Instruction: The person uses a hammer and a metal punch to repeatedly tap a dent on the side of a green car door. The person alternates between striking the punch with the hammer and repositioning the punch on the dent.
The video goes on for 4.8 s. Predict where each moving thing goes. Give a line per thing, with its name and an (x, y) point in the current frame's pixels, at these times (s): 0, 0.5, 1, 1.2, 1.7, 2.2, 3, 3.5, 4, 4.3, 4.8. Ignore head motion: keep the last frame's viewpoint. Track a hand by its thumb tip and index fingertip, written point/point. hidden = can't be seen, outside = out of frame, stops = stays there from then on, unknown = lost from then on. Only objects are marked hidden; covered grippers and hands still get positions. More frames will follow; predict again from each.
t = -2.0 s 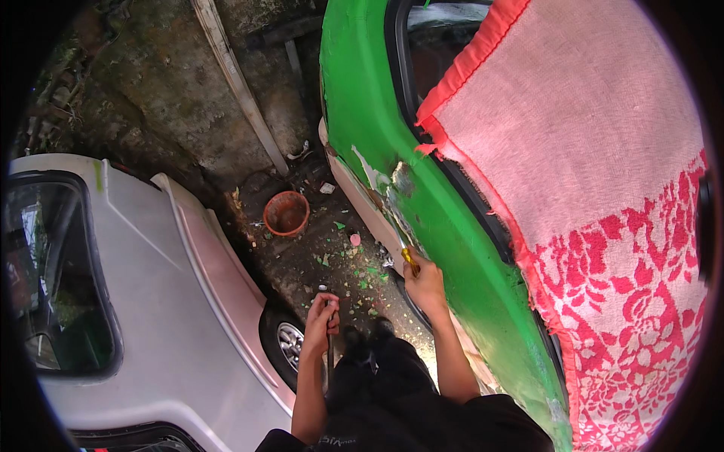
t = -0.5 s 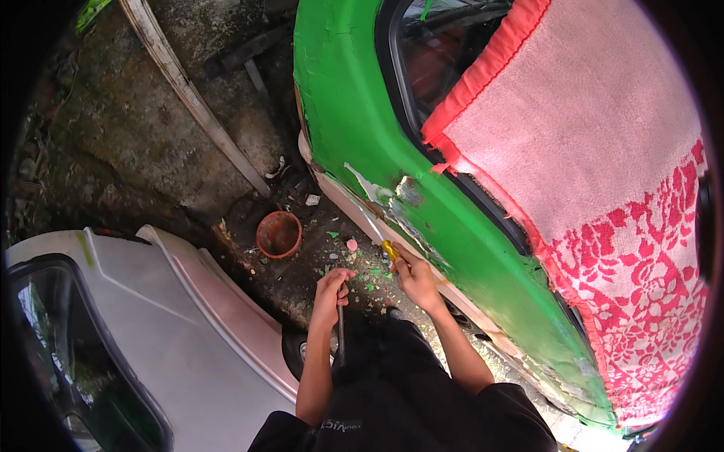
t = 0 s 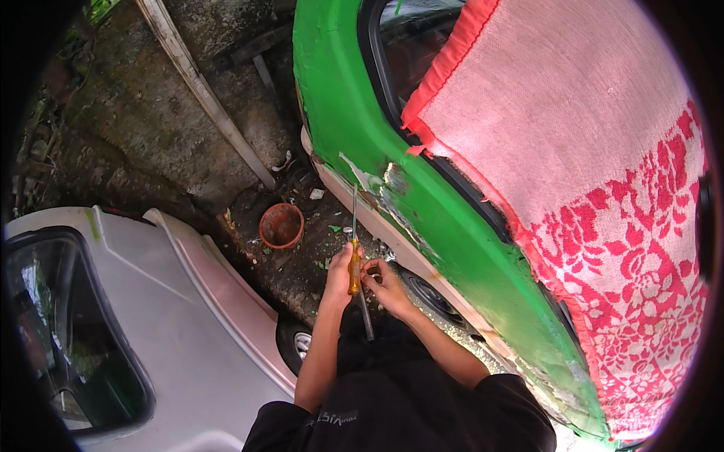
yellow-handled screwdriver: (355, 246) (333, 255) (372, 243) (377, 240) (387, 240) (388, 242) (380, 248) stops
metal hammer: (363, 303) (379, 266) (417, 273) (419, 272) (420, 287) (419, 296) (406, 310) (397, 306) (397, 296) (407, 302) (400, 309)
left hand: (347, 242)/(362, 250) (330, 258)/(342, 265) (371, 236)/(378, 247) (376, 229)/(383, 240) (391, 233)/(393, 239) (394, 233)/(393, 240) (388, 237)/(384, 246) stops
right hand: (363, 274)/(364, 267) (378, 272)/(375, 269) (415, 272)/(406, 271) (420, 279)/(413, 279) (413, 292)/(409, 286) (407, 304)/(415, 296) (403, 320)/(409, 309) (400, 315)/(403, 305) (402, 320)/(405, 301) (402, 314)/(408, 298) (399, 323)/(402, 303)

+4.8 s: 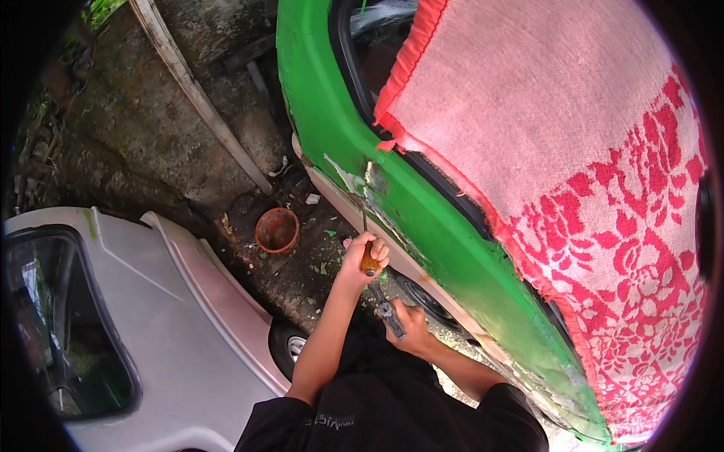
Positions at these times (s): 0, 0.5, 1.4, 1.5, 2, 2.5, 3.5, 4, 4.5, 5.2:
yellow-handled screwdriver: (368, 244) (370, 241) (366, 243) (366, 242) (366, 240) (366, 242) (367, 244) (359, 232) (362, 222) (362, 221)
metal hammer: (386, 310) (387, 310) (407, 283) (408, 284) (390, 310) (392, 292) (392, 292) (383, 296) (379, 270) (387, 269)
left hand: (376, 235)/(371, 244) (378, 233)/(372, 243) (373, 236)/(368, 244) (373, 235)/(367, 243) (373, 230)/(364, 244) (372, 234)/(363, 246) (374, 236)/(376, 239) (366, 223)/(364, 226) (367, 209)/(362, 220) (367, 211)/(363, 220)
right hand: (385, 324)/(387, 304) (387, 316)/(389, 299) (409, 294)/(406, 287) (410, 295)/(406, 288) (396, 310)/(393, 301) (398, 302)/(396, 296) (398, 304)/(397, 295) (392, 308)/(389, 300) (389, 282)/(386, 272) (393, 280)/(391, 275)

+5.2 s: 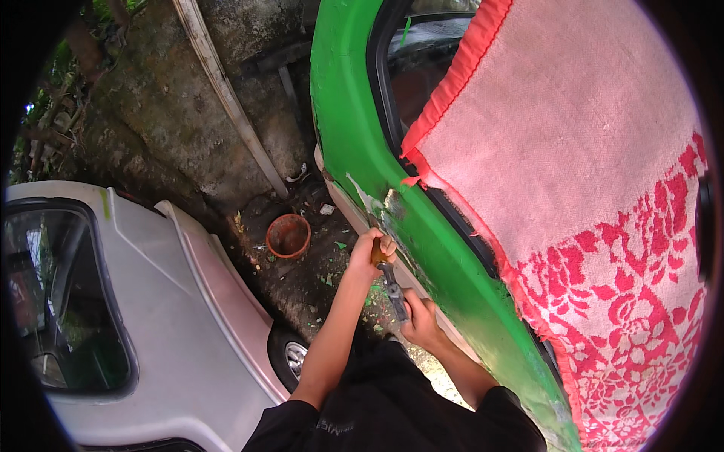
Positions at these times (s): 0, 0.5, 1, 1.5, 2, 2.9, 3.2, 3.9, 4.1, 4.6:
metal hammer: (395, 292) (411, 294) (400, 302) (391, 289) (406, 289) (410, 287) (397, 285) (425, 295) (396, 276) (424, 288)
right hand: (399, 303)/(398, 298) (414, 305)/(410, 301) (403, 310)/(403, 309) (403, 299)/(401, 297) (412, 298)/(409, 298) (414, 298)/(410, 296) (407, 292)/(403, 290) (420, 305)/(418, 300) (408, 292)/(403, 283) (424, 296)/(418, 299)

